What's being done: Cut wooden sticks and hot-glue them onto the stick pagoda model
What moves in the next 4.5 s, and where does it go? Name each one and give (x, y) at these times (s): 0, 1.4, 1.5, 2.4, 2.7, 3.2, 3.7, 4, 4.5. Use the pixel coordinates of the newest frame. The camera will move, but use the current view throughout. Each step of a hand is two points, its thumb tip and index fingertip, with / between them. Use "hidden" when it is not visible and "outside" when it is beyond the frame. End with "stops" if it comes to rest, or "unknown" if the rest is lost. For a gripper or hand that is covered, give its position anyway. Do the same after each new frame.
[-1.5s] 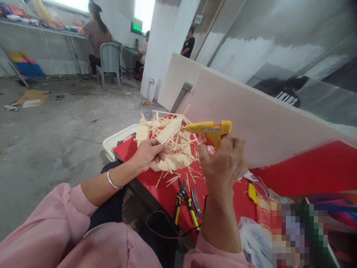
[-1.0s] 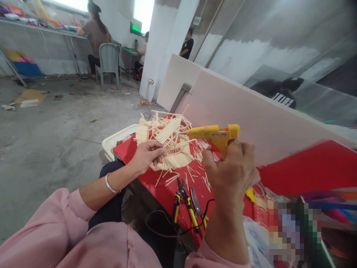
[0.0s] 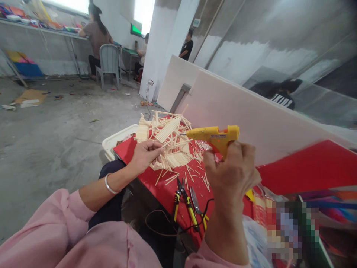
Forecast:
yellow hot glue gun: (220, 137) (226, 154) (219, 149) (193, 138) (209, 141) (240, 202) (230, 213) stops
right hand: (211, 149)/(225, 140) (205, 157)/(215, 161) (200, 154)/(210, 153) (199, 149)/(206, 138) (200, 150)/(216, 145) (229, 205)/(234, 212) (210, 177)/(211, 174) (180, 139)/(178, 137) (176, 136)/(174, 134)

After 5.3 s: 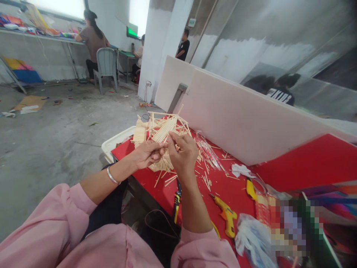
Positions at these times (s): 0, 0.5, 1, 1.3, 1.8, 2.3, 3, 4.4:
left hand: (167, 145)/(163, 150) (166, 144)/(166, 148) (164, 145)/(164, 149) (160, 144)/(162, 147) stops

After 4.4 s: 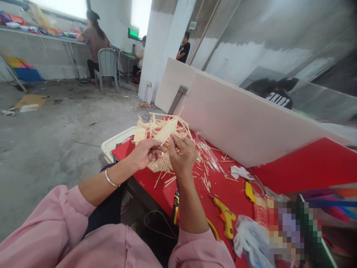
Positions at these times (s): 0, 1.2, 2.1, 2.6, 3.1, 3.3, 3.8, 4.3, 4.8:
black and yellow cutting pliers: (177, 197) (177, 197) (177, 197) (177, 197) (177, 197) (177, 197) (177, 197) (188, 199) (181, 194)
left hand: (161, 142)/(162, 146) (164, 145)/(162, 147) (162, 144)/(158, 145) (153, 139)/(157, 145) (155, 166)/(152, 170) (165, 187)/(161, 199) (172, 186)/(171, 187) (178, 198)/(174, 202) (176, 199)/(173, 202)
right hand: (172, 139)/(171, 134) (172, 139)/(171, 134) (170, 139)/(168, 134) (170, 140)/(170, 134) (184, 175)/(180, 173) (190, 199)/(184, 203) (190, 215)/(192, 206) (189, 215)/(190, 209) (192, 182)/(192, 180)

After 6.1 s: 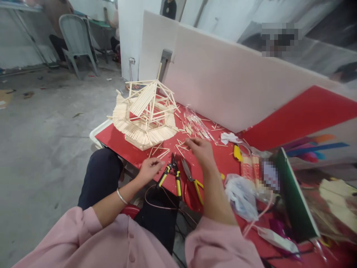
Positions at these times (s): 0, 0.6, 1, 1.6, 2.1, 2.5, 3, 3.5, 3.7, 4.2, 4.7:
scissors with red and yellow handles: (193, 180) (194, 182) (193, 184) (201, 200) (189, 192) (184, 190) (182, 191) (179, 190) (177, 189) (180, 190) (181, 191)
short wooden stick: (184, 143) (162, 172) (169, 186) (180, 176) (181, 172) (175, 171) (171, 171) (168, 173) (167, 173) (169, 171) (172, 174)
left hand: (166, 164)/(163, 169) (167, 178)/(164, 173) (174, 192)/(170, 189) (184, 182)/(181, 180) (182, 174)/(184, 178) (176, 172)/(175, 180) (174, 172)/(171, 178) (171, 176)/(169, 180) (172, 175)/(167, 181) (171, 172)/(167, 180) (173, 175)/(168, 182)
right hand: (186, 140)/(184, 142) (198, 191)/(202, 184) (192, 196)/(200, 178) (191, 202)/(197, 183) (181, 196)/(183, 179) (177, 194)/(178, 178) (173, 194)/(176, 177) (172, 194)/(175, 178) (171, 194)/(174, 179) (172, 194)/(177, 177) (175, 196)/(177, 183)

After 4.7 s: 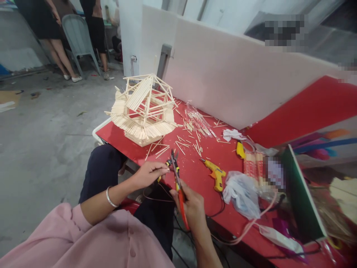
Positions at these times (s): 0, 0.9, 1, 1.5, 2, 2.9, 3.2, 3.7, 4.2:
scissors with red and yellow handles: (178, 186) (198, 185) stops
short wooden stick: (169, 169) (157, 149) (156, 149) (141, 125) (123, 105) (125, 100) (129, 126) (160, 156) (158, 156)
left hand: (170, 169)/(165, 177) (157, 155)/(154, 162) (156, 153)/(154, 160) (141, 126)/(139, 134) (123, 106)/(120, 114) (126, 103)/(121, 113) (126, 128)/(122, 142) (155, 162)/(152, 166) (153, 164)/(150, 168)
right hand: (172, 191)/(175, 179) (179, 168)/(178, 164) (165, 155)/(163, 151) (147, 120)/(146, 122) (151, 130)/(151, 129) (153, 135)/(152, 135) (169, 145)/(168, 144) (172, 149)/(170, 149) (174, 141)/(171, 141)

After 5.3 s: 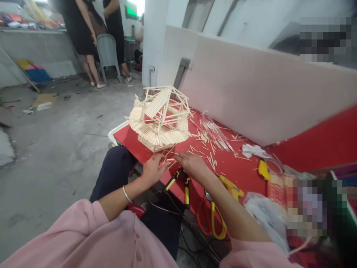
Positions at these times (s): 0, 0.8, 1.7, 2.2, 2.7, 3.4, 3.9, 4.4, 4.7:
yellow hot glue gun: (233, 189) (233, 189) (233, 189) (233, 189) (233, 189) (233, 189) (241, 185) (252, 178) (231, 164)
wooden stick pagoda model: (161, 118) (161, 118) (161, 118) (162, 125) (164, 132) stops
short wooden stick: (167, 159) (177, 170) hidden hidden (132, 146) (146, 153) (150, 126) (152, 122) (154, 123)
left hand: (169, 162)/(165, 160) (167, 174)/(164, 183) unknown
right hand: (182, 161)/(176, 160) (194, 162)/(190, 160) (158, 158)/(163, 150) unknown

